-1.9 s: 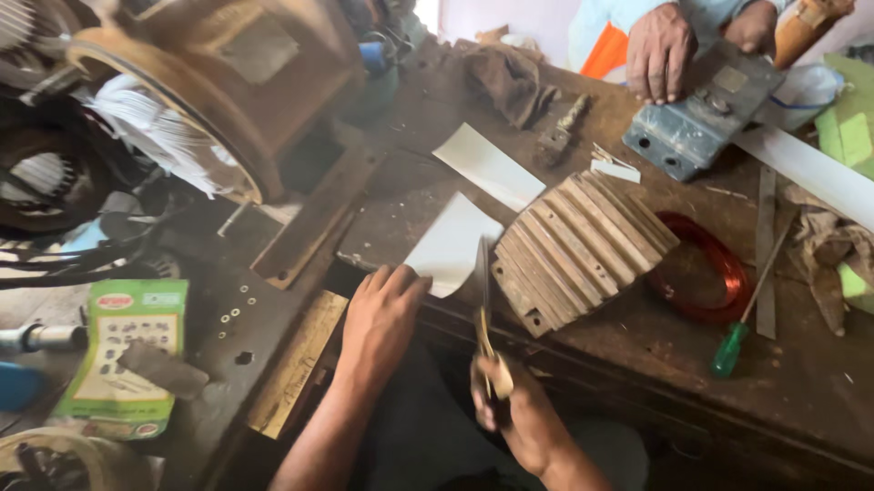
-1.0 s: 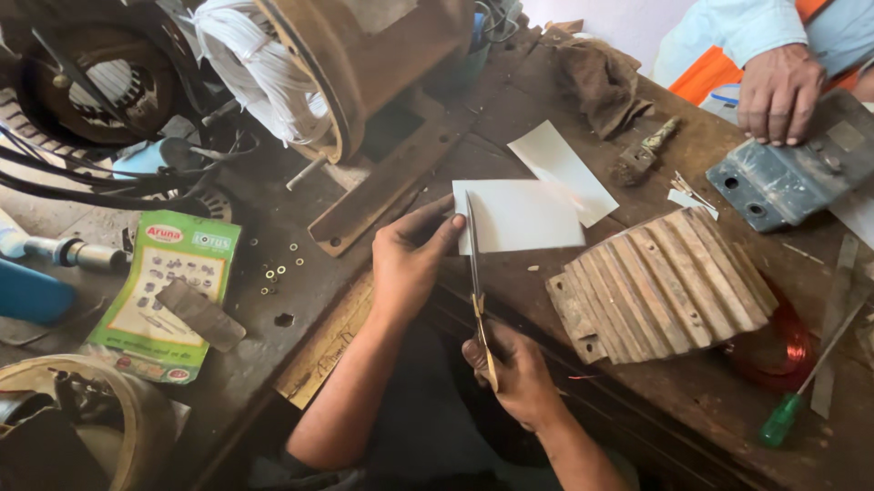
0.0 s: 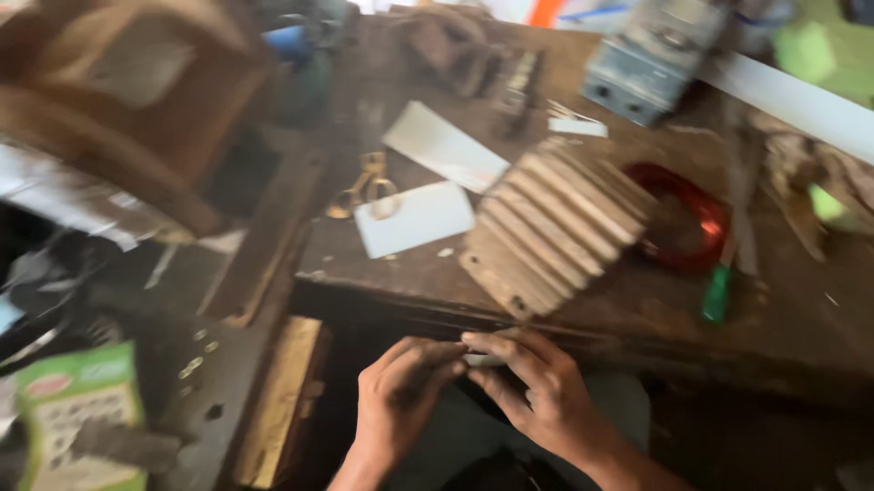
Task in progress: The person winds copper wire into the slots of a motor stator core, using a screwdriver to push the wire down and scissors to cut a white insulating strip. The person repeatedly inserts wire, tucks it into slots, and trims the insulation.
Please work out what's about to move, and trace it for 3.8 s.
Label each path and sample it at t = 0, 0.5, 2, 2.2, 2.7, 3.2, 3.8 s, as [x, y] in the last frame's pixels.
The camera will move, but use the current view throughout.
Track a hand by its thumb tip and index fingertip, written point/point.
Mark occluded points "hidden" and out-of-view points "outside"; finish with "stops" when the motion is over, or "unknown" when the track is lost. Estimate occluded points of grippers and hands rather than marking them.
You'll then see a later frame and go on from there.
narrow white insulation strip: [481, 359] [587, 378] [599, 281] hidden hidden hidden hidden
ribbed motor stator: [557, 228] [557, 228] [531, 225] stops
left hand: [456, 365]/[457, 346] [565, 377]/[586, 371] [494, 203]/[496, 181] [499, 207]/[504, 185] [495, 212]/[504, 183] [502, 228]/[518, 168] [474, 218]/[473, 204]
right hand: [471, 371]/[468, 335] [588, 387]/[601, 375] [584, 279]/[609, 257] [586, 279]/[605, 257] [594, 265]/[609, 243] [595, 260]/[603, 239] [583, 258]/[598, 222]

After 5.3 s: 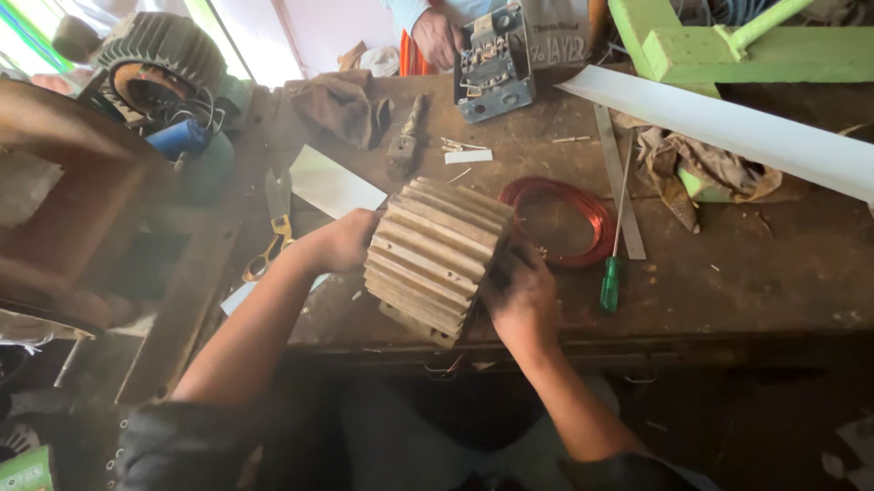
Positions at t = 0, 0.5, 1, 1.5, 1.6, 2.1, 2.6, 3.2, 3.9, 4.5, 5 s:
ribbed motor stator: [437, 259] [435, 261] [439, 261] [442, 261] [441, 261] [435, 260] [439, 252] [434, 245] [441, 230] [443, 221] [435, 249]
left hand: [390, 257]/[403, 232] [407, 257]/[417, 217] [400, 276]/[405, 256] [410, 256]/[414, 216] [407, 263]/[416, 226] [403, 262]/[410, 222] [389, 223]/[387, 196] [410, 299]/[404, 285] [473, 321]/[466, 291] [475, 308]/[466, 291] [399, 295]/[356, 257]
right hand: [481, 274]/[483, 255] [490, 279]/[499, 267] [484, 277]/[490, 253] [493, 277]/[496, 254] [491, 278]/[493, 253] [487, 278]/[493, 259] [494, 297]/[496, 287] [470, 321]/[464, 303] [503, 281]/[475, 261] [494, 272]/[485, 260] [475, 291]/[522, 240]

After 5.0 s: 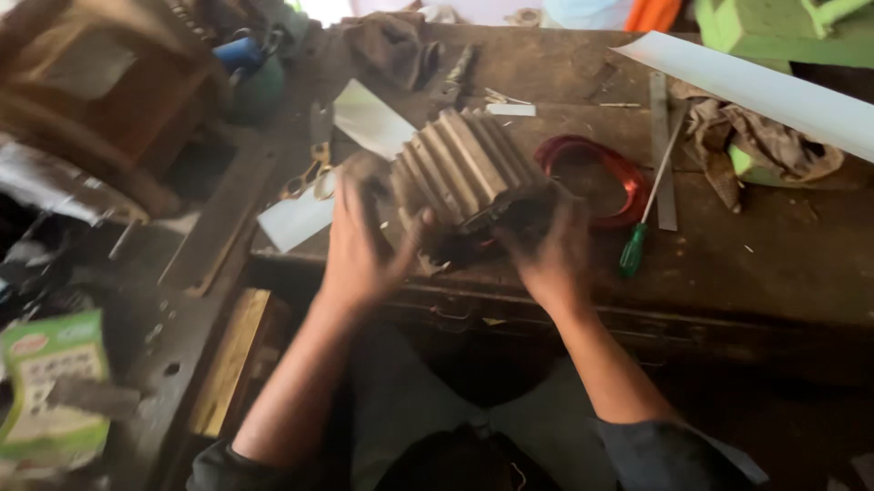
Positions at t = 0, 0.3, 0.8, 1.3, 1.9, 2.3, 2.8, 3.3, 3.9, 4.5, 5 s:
ribbed motor stator: [464, 184] [468, 187] [444, 187] [477, 166] [482, 160] [492, 172] [491, 171] [490, 169] [488, 169] [491, 172] [493, 176]
left hand: [424, 222]/[388, 176] [421, 234]/[409, 154] [434, 248]/[391, 204] [521, 312]/[511, 230] [439, 250]/[457, 217] [465, 269]/[481, 232] [464, 273]/[483, 240] [462, 272]/[471, 235] [481, 269]/[472, 251] [483, 246]/[405, 167] [465, 239]/[412, 174]
right hand: [498, 232]/[552, 187] [494, 240]/[557, 195] [452, 206]/[488, 139] [558, 101]/[567, 72] [498, 250]/[476, 210] [524, 258]/[499, 223] [513, 263]/[496, 225] [501, 256]/[497, 214] [489, 242]/[491, 216] [495, 235]/[540, 195] [497, 248]/[559, 219]

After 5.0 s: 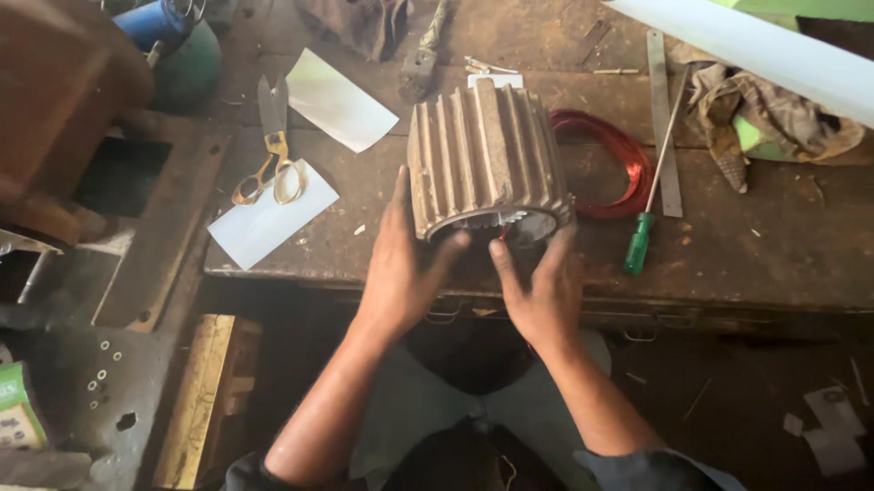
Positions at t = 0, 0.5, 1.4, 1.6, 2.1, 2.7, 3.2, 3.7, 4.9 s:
ribbed motor stator: [486, 164] [387, 156] [437, 188] [435, 194] [432, 191] [425, 184] [427, 191] stops
small copper wire coil: [599, 165] [599, 165] [599, 165] [599, 165] [599, 165] [599, 165] [587, 168] [586, 159] [631, 121]
left hand: [461, 240]/[396, 171] [299, 74]/[275, 24] [473, 264]/[346, 202] [468, 257]/[341, 214] [453, 269]/[336, 216] [439, 276]/[332, 206] [512, 337]/[524, 310] [576, 308]/[587, 264] [636, 255]/[620, 229]
right hand: [495, 246]/[561, 209] [429, 398]/[438, 318] [472, 238]/[528, 182] [478, 248]/[519, 190] [488, 240]/[519, 200] [489, 214]/[508, 182] [586, 210]/[598, 203] [586, 202]/[588, 196] [680, 116]/[655, 124]

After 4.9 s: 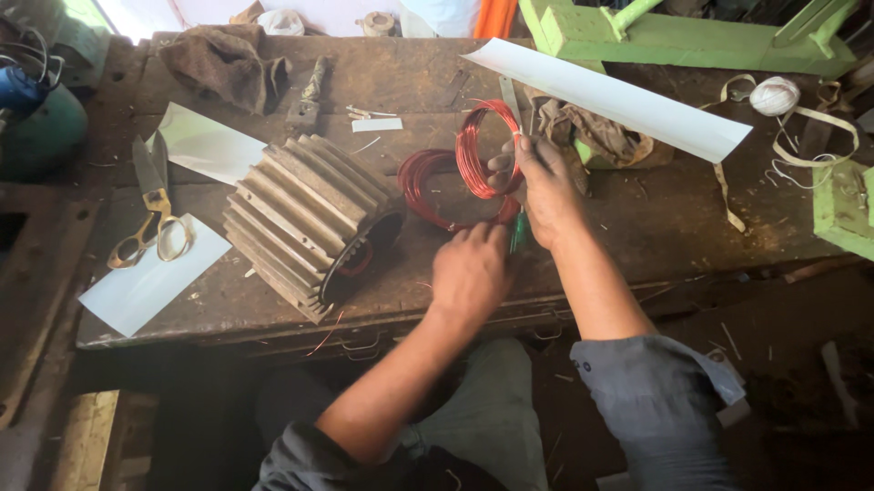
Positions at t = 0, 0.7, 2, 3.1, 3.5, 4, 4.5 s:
small copper wire coil: [490, 149] [501, 328] [461, 390] [425, 384] [411, 382] [430, 403] [435, 396]
left hand: [516, 259]/[499, 239] [479, 402]/[499, 366] [434, 335]/[433, 353] [402, 404]/[409, 378] [376, 373]/[392, 354] [387, 376]/[407, 351] [415, 399]/[435, 351]
right hand: [523, 141]/[508, 150] [581, 299]/[549, 312] [537, 399]/[536, 389] [391, 418]/[358, 347] [406, 476]/[425, 323] [420, 462]/[449, 344] [438, 421]/[457, 352]

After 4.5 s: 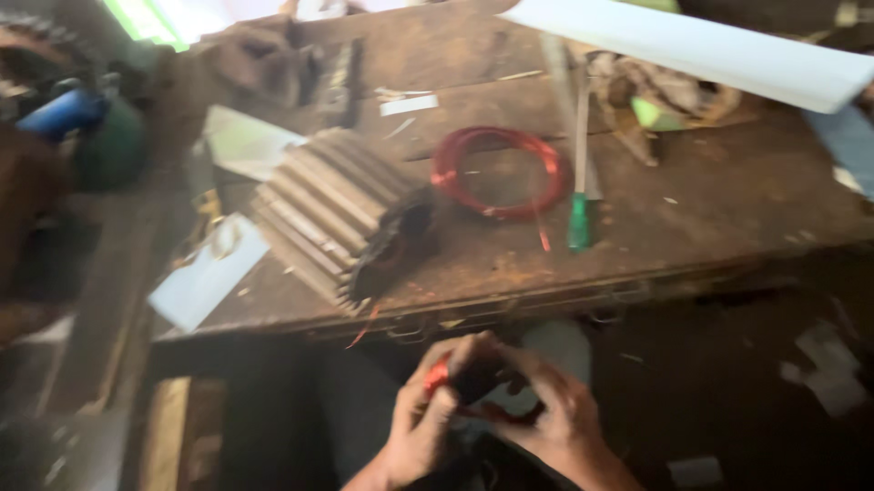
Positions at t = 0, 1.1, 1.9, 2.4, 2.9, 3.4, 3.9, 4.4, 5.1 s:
ribbed motor stator: [339, 220] [339, 220] [339, 220] [339, 220] [356, 219] [360, 221] [363, 226] [354, 229] [349, 240]
small copper wire coil: [478, 386] [439, 371] [437, 328] [426, 260] [413, 250] stops
left hand: [454, 392]/[476, 341] [419, 381]/[433, 379] [432, 340]/[448, 307] [272, 277]/[284, 281] [308, 223]/[326, 181] [321, 227]/[355, 195] [323, 229]/[353, 205] [317, 237]/[349, 210] [306, 240]/[333, 223]
right hand: [485, 410]/[501, 341] [443, 398]/[423, 324] [432, 368]/[430, 348] [422, 289]/[422, 271] [389, 292]/[410, 284] [391, 288]/[407, 269] [394, 286]/[386, 249] [385, 300]/[401, 269] [379, 302]/[398, 274]

